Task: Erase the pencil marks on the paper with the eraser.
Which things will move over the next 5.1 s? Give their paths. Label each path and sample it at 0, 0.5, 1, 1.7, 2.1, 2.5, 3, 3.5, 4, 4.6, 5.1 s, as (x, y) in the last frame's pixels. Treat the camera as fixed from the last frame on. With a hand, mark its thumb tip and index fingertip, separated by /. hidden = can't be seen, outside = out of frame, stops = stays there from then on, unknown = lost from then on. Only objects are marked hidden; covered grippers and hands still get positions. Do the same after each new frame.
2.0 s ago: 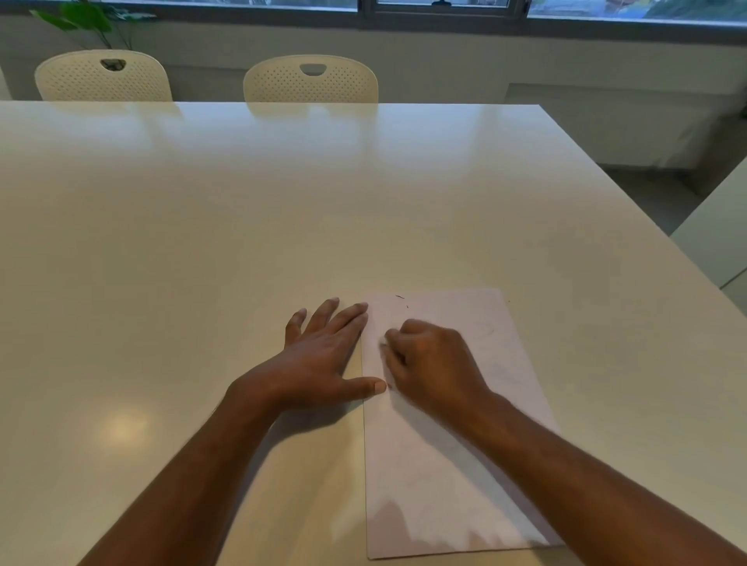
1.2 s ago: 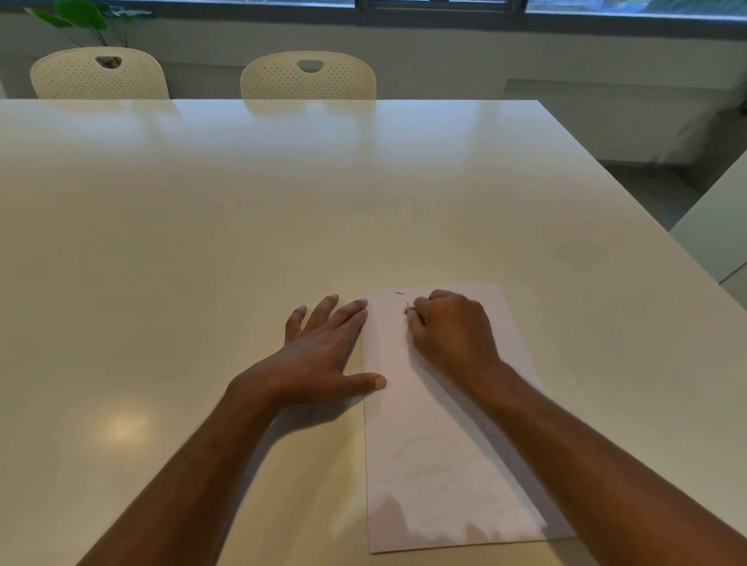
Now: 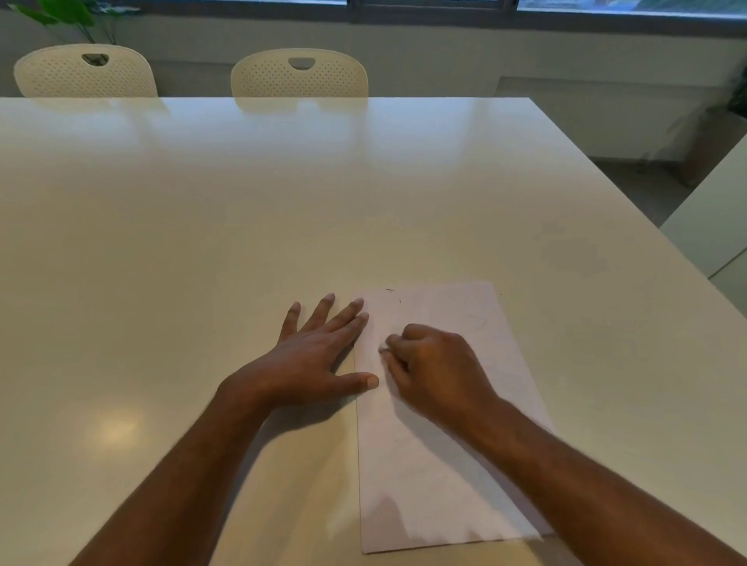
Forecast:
small white eraser: (384, 348) (439, 311) (403, 343) (407, 347) (415, 331) (427, 300) (429, 315) (430, 335) (479, 307) (480, 308) (455, 319)
right hand: (386, 350)/(392, 365) (445, 309)/(451, 325) (411, 350)/(419, 365) (417, 354)/(428, 372) (422, 335)/(429, 350) (431, 303)/(435, 316) (438, 324)/(447, 337) (438, 342)/(451, 357) (485, 309)/(493, 325) (485, 310)/(492, 325) (460, 326)/(472, 341)

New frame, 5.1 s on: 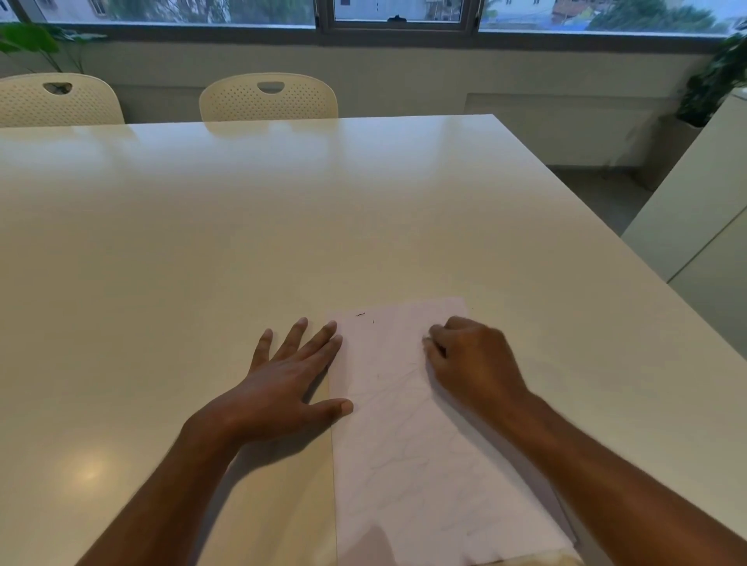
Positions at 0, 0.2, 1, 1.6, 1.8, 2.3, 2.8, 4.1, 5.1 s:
small white eraser: (427, 337) (456, 320) (426, 349) (432, 339) (455, 321) (456, 327) (441, 344) (434, 339) (370, 380)
right hand: (433, 344)/(445, 359) (462, 319)/(470, 335) (431, 358)/(445, 373) (437, 348)/(449, 361) (461, 327)/(469, 340) (461, 328)/(469, 342) (448, 356)/(460, 371) (441, 343)/(454, 357) (377, 385)/(388, 400)

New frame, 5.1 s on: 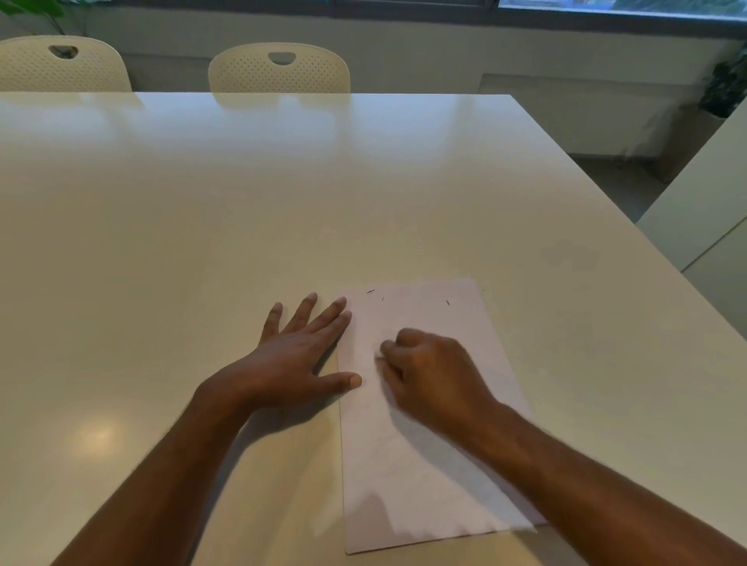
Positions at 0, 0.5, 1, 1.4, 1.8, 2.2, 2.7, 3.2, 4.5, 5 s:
small white eraser: (379, 355) (425, 319) (401, 352) (417, 339) (442, 314) (438, 315) (424, 335) (438, 325) (428, 339) (439, 335)
right hand: (386, 360)/(396, 376) (432, 319)/(440, 335) (409, 356)/(424, 375) (424, 341)/(435, 357) (449, 314)/(454, 328) (444, 318)/(453, 333) (431, 337)/(443, 354) (444, 332)/(454, 348) (433, 351)/(444, 365) (447, 343)/(456, 355)

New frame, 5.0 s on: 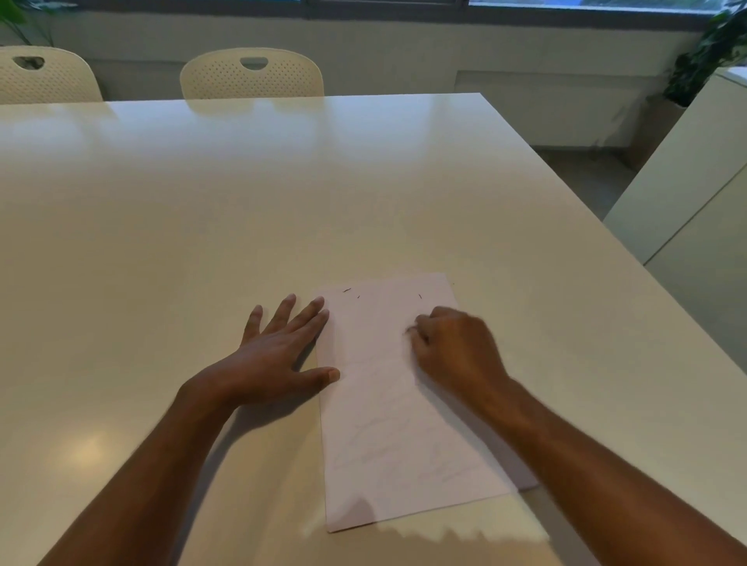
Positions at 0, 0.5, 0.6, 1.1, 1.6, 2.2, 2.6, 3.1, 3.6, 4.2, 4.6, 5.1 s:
small white eraser: (411, 328) (409, 333) (396, 342) (440, 310) (393, 342) (418, 320) (407, 324) (410, 324) (410, 323) (353, 348) (337, 364) (349, 340)
left hand: (336, 374)/(327, 307) (337, 375)/(327, 308) (337, 376)/(327, 309) (336, 375)/(326, 308) (335, 373)/(327, 308) (335, 375)/(325, 307) (335, 375)/(327, 306) (336, 372)/(330, 331) (338, 395)/(322, 317) stops
right hand: (418, 335)/(427, 345) (416, 346)/(424, 356) (407, 358)/(418, 370) (447, 312)/(455, 325) (404, 356)/(415, 366) (427, 334)/(431, 341) (414, 328)/(414, 340) (415, 327)/(411, 335) (414, 323)/(411, 333) (353, 351)/(362, 369) (337, 367)/(348, 382) (352, 342)/(359, 353)

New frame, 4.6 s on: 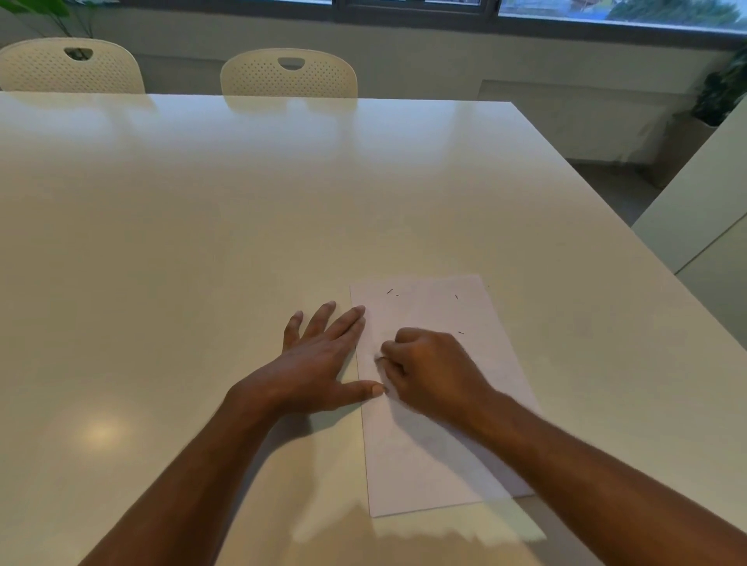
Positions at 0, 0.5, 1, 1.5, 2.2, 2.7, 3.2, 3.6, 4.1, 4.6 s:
small white eraser: (379, 356) (391, 333) (390, 325) (370, 353) (373, 335) (423, 318) (388, 356) (398, 348) (396, 344) (404, 341)
right hand: (381, 358)/(388, 374) (394, 335)/(399, 347) (392, 321)/(396, 332) (375, 363)/(381, 372) (378, 337)/(384, 349) (430, 320)/(434, 335) (394, 361)/(403, 379) (402, 345)/(409, 362) (398, 350)/(404, 360) (406, 336)/(410, 349)

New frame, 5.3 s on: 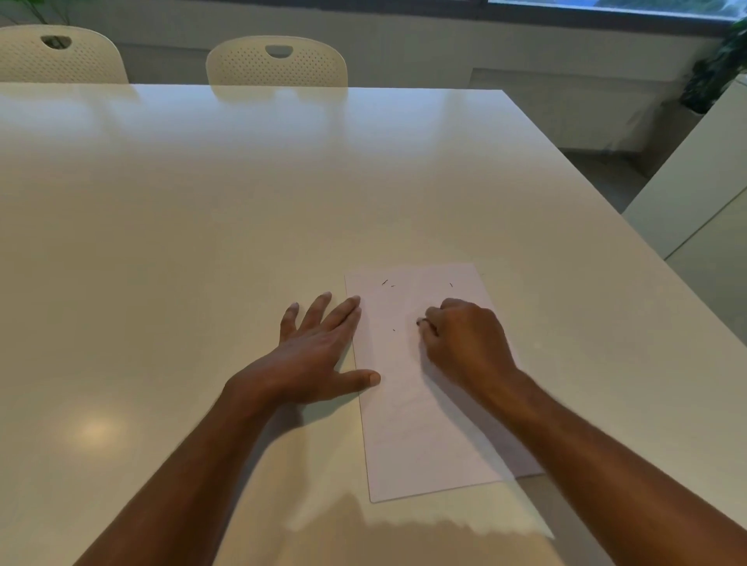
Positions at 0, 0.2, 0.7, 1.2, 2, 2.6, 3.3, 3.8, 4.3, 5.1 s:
small white eraser: (423, 320) (393, 347) (423, 326) (405, 342) (442, 315) (415, 346) (389, 337) (428, 315) (416, 348) (460, 325)
left hand: (376, 374)/(357, 302) (376, 373)/(357, 302) (377, 373)/(357, 301) (375, 372)/(357, 301) (377, 375)/(359, 302) (376, 376)/(357, 303) (375, 375)/(359, 302) (374, 375)/(358, 301) (377, 377)/(358, 302) (381, 358)/(373, 299)
right hand: (430, 320)/(434, 332) (401, 351)/(409, 367) (435, 332)/(439, 344) (413, 348)/(423, 364) (452, 317)/(459, 332) (429, 359)/(439, 369) (404, 345)/(408, 356) (439, 332)/(443, 336) (431, 372)/(439, 376) (464, 328)/(460, 340)

